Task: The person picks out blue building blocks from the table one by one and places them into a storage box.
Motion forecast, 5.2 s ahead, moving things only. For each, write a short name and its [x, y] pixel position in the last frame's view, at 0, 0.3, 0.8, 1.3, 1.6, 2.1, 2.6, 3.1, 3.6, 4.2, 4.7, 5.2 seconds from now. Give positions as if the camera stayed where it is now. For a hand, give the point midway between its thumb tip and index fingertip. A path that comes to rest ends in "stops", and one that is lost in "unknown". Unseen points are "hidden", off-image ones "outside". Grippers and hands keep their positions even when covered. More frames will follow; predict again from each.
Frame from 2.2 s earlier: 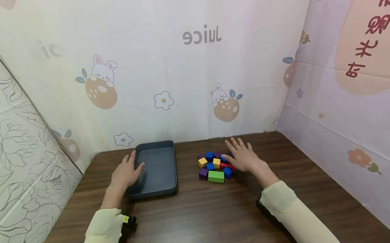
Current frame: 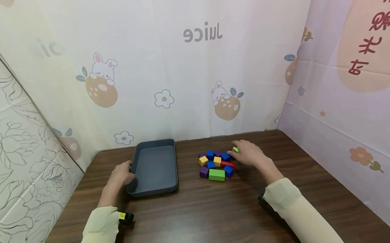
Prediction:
right hand: [237, 149] [236, 150] [235, 151] [234, 153] [236, 154] [236, 156] [236, 156] [234, 164] [232, 171] [230, 173] [234, 176] [236, 179]

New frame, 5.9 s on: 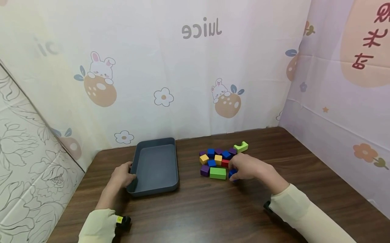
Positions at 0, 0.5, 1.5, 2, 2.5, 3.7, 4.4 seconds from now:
blue cube block: [233, 174] [233, 178] [234, 177] [233, 176] [231, 175] [225, 173] [213, 168]
right hand: [236, 178] [238, 183] [239, 183] [238, 182] [236, 180] [230, 176] [217, 172]

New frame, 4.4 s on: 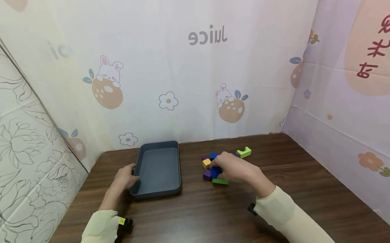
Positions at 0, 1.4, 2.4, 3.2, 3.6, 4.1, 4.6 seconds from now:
blue cube block: [216, 172] [184, 167] [164, 166] [157, 174] [155, 180] [155, 184] [155, 184]
right hand: [220, 176] [187, 171] [167, 169] [160, 176] [159, 182] [159, 186] [160, 187]

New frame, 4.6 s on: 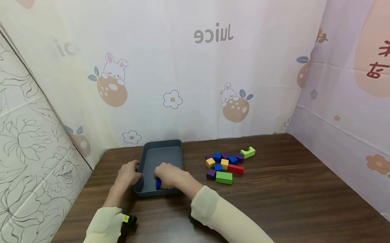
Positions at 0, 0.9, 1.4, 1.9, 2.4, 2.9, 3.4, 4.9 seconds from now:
right hand: [163, 185] [163, 184] [169, 177] [176, 172] [191, 169] [206, 166] [219, 162] [238, 157]

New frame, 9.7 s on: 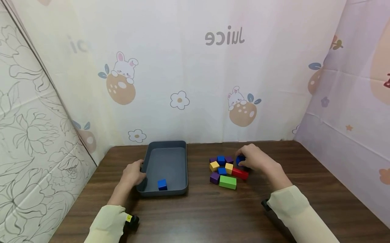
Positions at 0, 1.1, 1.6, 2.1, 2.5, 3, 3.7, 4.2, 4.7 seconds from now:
blue cube block: [240, 161] [218, 174] [213, 180] [204, 176] [192, 173] [181, 171] [173, 177] [173, 181] [172, 182]
right hand: [243, 162] [222, 178] [216, 185] [206, 180] [193, 177] [183, 175] [176, 180] [175, 183] [175, 184]

